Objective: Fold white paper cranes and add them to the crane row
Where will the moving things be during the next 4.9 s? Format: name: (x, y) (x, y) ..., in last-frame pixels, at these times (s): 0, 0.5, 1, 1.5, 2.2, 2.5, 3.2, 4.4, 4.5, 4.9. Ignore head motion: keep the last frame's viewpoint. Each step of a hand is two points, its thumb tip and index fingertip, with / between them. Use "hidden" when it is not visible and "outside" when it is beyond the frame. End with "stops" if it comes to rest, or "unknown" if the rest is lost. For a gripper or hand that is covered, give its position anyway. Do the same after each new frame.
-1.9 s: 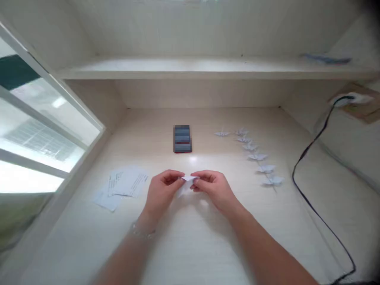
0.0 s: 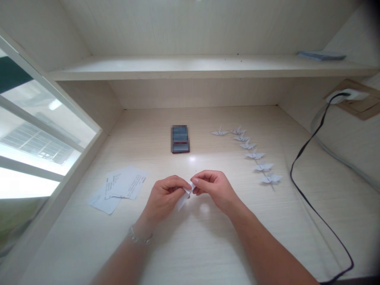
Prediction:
left hand: (188, 187)/(192, 190) (186, 188)/(189, 190) (189, 186)/(185, 181) (188, 186)/(186, 181) (188, 186)/(185, 182) (187, 185)/(185, 181) (188, 187)/(185, 183) (189, 188)/(187, 184) (187, 186)/(185, 181) (186, 185)/(184, 180)

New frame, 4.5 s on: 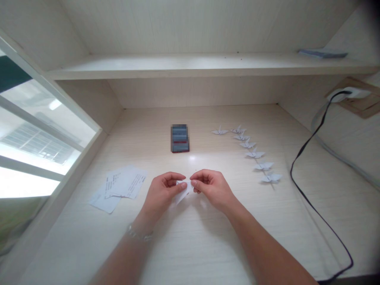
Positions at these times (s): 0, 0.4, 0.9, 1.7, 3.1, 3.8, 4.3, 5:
left hand: (187, 185)/(185, 180) (186, 183)/(184, 179) (186, 183)/(183, 178) (186, 183)/(183, 179) (184, 181)/(186, 175) (186, 180)/(187, 184) (188, 182)/(188, 187) (190, 183)/(190, 188)
right hand: (192, 182)/(190, 181) (189, 184)/(187, 186) (188, 185)/(186, 186) (191, 181)/(188, 179) (192, 184)/(193, 191) (192, 184)/(190, 188) (195, 188)/(192, 191) (193, 187)/(194, 192)

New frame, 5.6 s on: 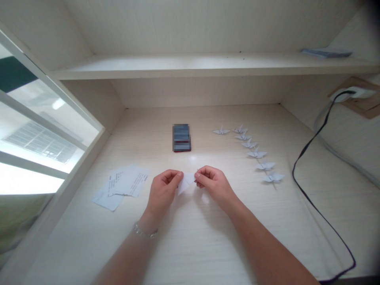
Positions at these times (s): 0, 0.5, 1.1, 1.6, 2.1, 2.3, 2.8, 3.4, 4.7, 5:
folded white paper: (186, 183) (195, 193) (194, 184) (186, 182) (189, 189) (179, 180) (194, 188) (192, 185) (191, 165) (193, 166)
left hand: (183, 175)/(185, 178) (187, 188)/(189, 191) (189, 181)/(189, 183) (181, 173)/(182, 178) (186, 180)/(186, 186) (175, 172)/(176, 177) (187, 184)/(190, 187) (187, 179)/(187, 183) (193, 172)/(193, 173) (194, 174)/(194, 174)
right hand: (196, 175)/(196, 178) (198, 178)/(199, 182) (200, 173)/(201, 176) (197, 179)/(194, 183) (197, 189)/(196, 192) (202, 184)/(199, 187) (199, 173)/(200, 177) (204, 165)/(202, 172) (196, 169)/(197, 161) (197, 169)/(198, 163)

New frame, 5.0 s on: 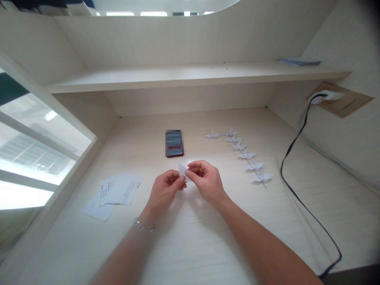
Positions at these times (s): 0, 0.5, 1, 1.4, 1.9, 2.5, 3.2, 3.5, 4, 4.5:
folded white paper: (183, 170) (181, 169) (183, 171) (183, 174) (184, 173) (187, 177) (189, 182) stops
left hand: (185, 178)/(185, 179) (184, 176)/(184, 176) (180, 174)/(182, 173) (181, 176)/(183, 175) (182, 176)/(185, 170) (180, 175)/(182, 170) (183, 181)/(180, 173) (182, 181)/(180, 174) (178, 176)/(179, 170) (182, 182)/(179, 173)
right hand: (187, 173)/(189, 167) (187, 173)/(188, 168) (189, 174)/(188, 173) (190, 176)/(186, 175) (188, 176)/(184, 172) (190, 177)/(183, 173) (187, 179)/(184, 173) (186, 180)/(184, 174) (187, 177)/(186, 170) (188, 178)/(186, 170)

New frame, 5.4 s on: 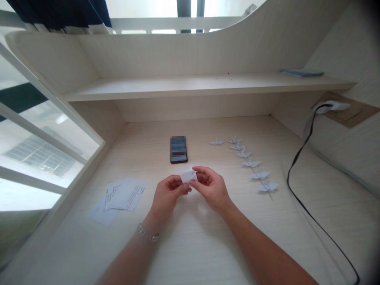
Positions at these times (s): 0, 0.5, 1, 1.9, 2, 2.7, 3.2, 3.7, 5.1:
left hand: (190, 187)/(188, 181) (189, 185)/(184, 177) (188, 184)/(186, 176) (189, 184)/(187, 176) (189, 185)/(188, 176) (190, 186)/(190, 178) (190, 185)/(191, 178) (190, 185)/(189, 177) (195, 186)/(195, 192)
right hand: (192, 183)/(193, 169) (192, 181)/(192, 174) (191, 182)/(190, 177) (191, 182)/(191, 177) (191, 181)/(192, 177) (191, 181)/(192, 178) (191, 180)/(191, 178) (192, 180)/(194, 176) (198, 174)/(201, 174)

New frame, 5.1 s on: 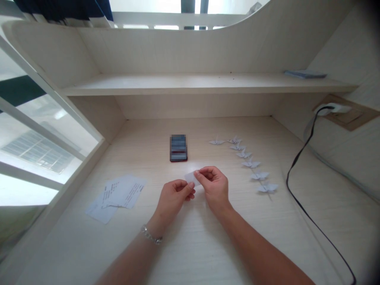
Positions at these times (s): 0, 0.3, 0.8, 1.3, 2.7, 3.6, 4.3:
left hand: (195, 184)/(194, 191) (194, 185)/(194, 189) (195, 185)/(194, 191) (193, 185)/(193, 191) (187, 182)/(188, 187) (192, 186)/(190, 191) (188, 181)/(189, 183)
right hand: (197, 173)/(201, 173) (198, 172)/(203, 171) (199, 172)/(203, 170) (195, 174)/(198, 168) (194, 177)/(199, 172) (192, 179)/(194, 169) (189, 180)/(192, 181)

